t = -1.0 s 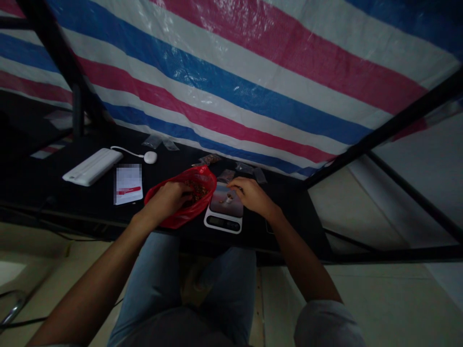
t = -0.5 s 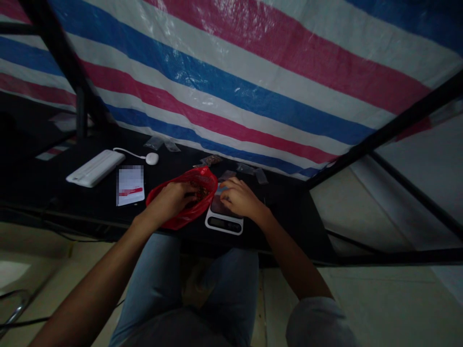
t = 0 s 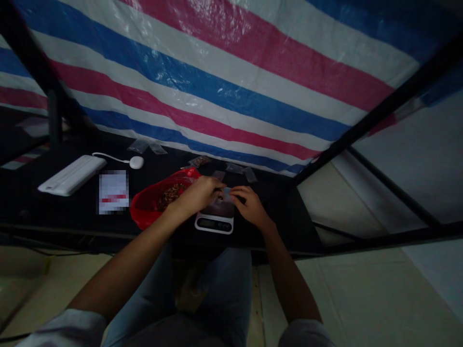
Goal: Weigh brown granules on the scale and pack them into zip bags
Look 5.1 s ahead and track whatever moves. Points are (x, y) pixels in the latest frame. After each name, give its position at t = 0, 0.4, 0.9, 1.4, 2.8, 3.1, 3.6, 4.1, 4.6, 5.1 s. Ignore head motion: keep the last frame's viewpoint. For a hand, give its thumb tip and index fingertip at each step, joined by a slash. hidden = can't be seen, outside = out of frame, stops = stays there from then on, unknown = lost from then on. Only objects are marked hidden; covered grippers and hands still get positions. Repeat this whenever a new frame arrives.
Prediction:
small clear zip bag: (218, 175) (218, 175) (218, 175) (218, 175) (218, 175) (218, 175) (218, 175) (218, 175) (218, 176) (207, 164)
left hand: (221, 192)/(229, 193) (222, 197)/(228, 196) (223, 197)/(230, 194) (182, 203)/(187, 200) (220, 197)/(226, 194) (219, 198)/(226, 195) (223, 196)/(230, 191) (222, 190)/(227, 184) (212, 179)/(214, 177) (203, 163)/(206, 165)
right hand: (232, 196)/(226, 195) (231, 202)/(227, 200) (230, 201)/(226, 200) (240, 205)/(235, 204) stops

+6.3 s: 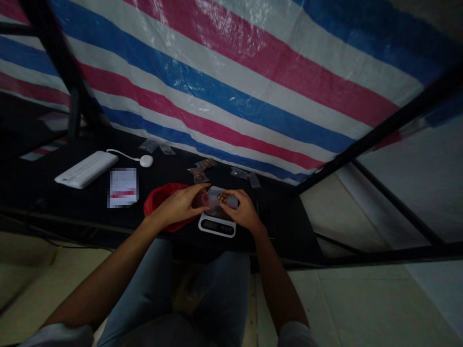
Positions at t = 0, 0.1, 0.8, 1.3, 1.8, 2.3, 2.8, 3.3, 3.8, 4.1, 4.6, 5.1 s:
red plastic bag of granules: (168, 203) (168, 203) (168, 203) (168, 203) (168, 203) (168, 203) (168, 203) (168, 203) (175, 203) (181, 199) (188, 200) (188, 200)
small clear plastic tray: (227, 200) (224, 196) (211, 187) (222, 196) (222, 202) stops
small clear zip bag: (206, 199) (205, 198) (197, 194) (197, 190) (204, 198) (203, 202) (201, 212) (203, 202) (226, 173) stops
left hand: (209, 207)/(210, 185) (209, 206)/(210, 183) (204, 201)/(202, 177) (204, 194)/(200, 176) (207, 199)/(203, 185) (196, 193)/(195, 197) (199, 202)/(198, 207) (193, 194)/(197, 196) (187, 177)/(188, 183) (183, 170)/(185, 165) (182, 208)/(189, 203) (188, 203)/(195, 200)
right hand: (222, 204)/(222, 194) (220, 203)/(218, 192) (209, 191)/(198, 184) (220, 204)/(221, 191) (215, 194)/(213, 197) (212, 197)/(211, 200) (203, 205)/(204, 208) (213, 199)/(214, 202) (244, 179)/(244, 178) (274, 220)/(276, 225) (267, 227)/(279, 236) (267, 226)/(279, 235)

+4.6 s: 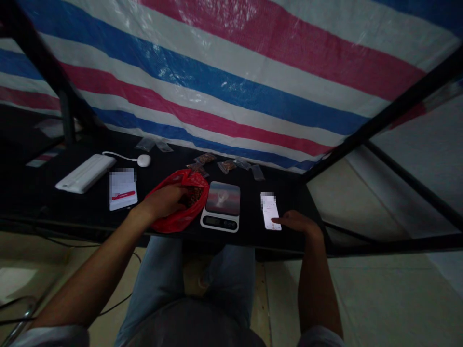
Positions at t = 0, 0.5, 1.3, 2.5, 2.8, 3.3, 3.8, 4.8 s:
left hand: (182, 205)/(190, 200) (188, 201)/(195, 196) (193, 194)/(198, 196) (184, 193)/(188, 195) (187, 190)/(191, 194) unknown
right hand: (272, 219)/(284, 227) (272, 218)/(285, 227) (277, 213)/(282, 224) (276, 215)/(279, 222) (282, 211)/(282, 220) (284, 213)/(282, 220) (284, 213)/(282, 221) (272, 208)/(271, 197)

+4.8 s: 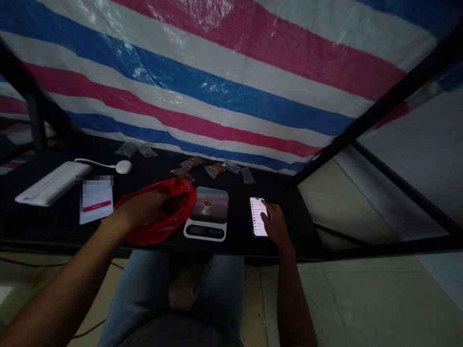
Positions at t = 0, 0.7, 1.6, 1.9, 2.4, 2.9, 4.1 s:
left hand: (165, 209)/(172, 204) (167, 205)/(172, 207) (189, 198)/(195, 202) unknown
right hand: (263, 213)/(261, 201) (276, 216)/(273, 212) (274, 218)/(270, 213) (268, 217)/(269, 211) (254, 219)/(271, 209) (258, 217)/(272, 210) (166, 216)/(165, 212)

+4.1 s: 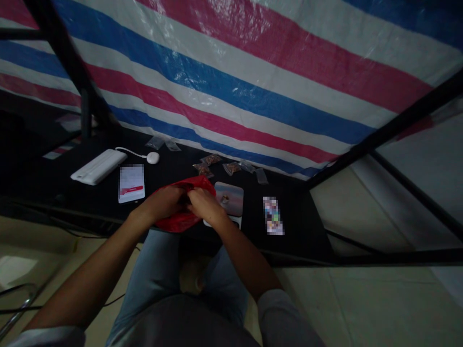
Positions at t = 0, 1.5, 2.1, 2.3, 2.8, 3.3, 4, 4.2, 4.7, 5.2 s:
left hand: (185, 203)/(188, 200) (198, 197)/(203, 200) (222, 191)/(229, 195) (227, 194)/(231, 199) (227, 195)/(239, 199) unknown
right hand: (190, 205)/(188, 201) (228, 194)/(223, 194) (231, 188)/(227, 186) (242, 187)/(239, 186) (245, 193)/(241, 193) (194, 202)/(190, 199) (195, 201)/(190, 204) (198, 197)/(192, 199) (231, 193)/(226, 193) (227, 197)/(222, 197)

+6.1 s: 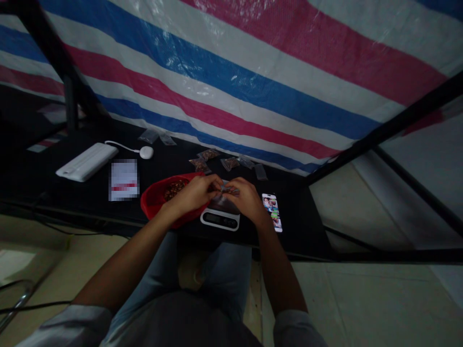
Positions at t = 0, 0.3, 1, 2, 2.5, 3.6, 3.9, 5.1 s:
small clear plastic tray: (224, 194) (224, 194) (224, 194) (224, 194) (224, 194) (233, 193) (233, 189) (229, 180)
small clear zip bag: (246, 162) (246, 162) (246, 162) (247, 161) (250, 158) (217, 192) (218, 190) (216, 188)
left hand: (218, 191)/(223, 189) (220, 189)/(225, 186) (224, 193)/(230, 188) (196, 195)/(199, 195) (198, 194)/(200, 194) (217, 198)/(219, 187) (223, 198)/(224, 185) (225, 194)/(224, 175)
right hand: (225, 194)/(223, 190) (225, 196)/(225, 191) (232, 194)/(228, 193) (250, 171)/(251, 164) (251, 164)/(255, 155) (226, 199)/(227, 189) (228, 196)/(226, 187) (227, 188)/(218, 179)

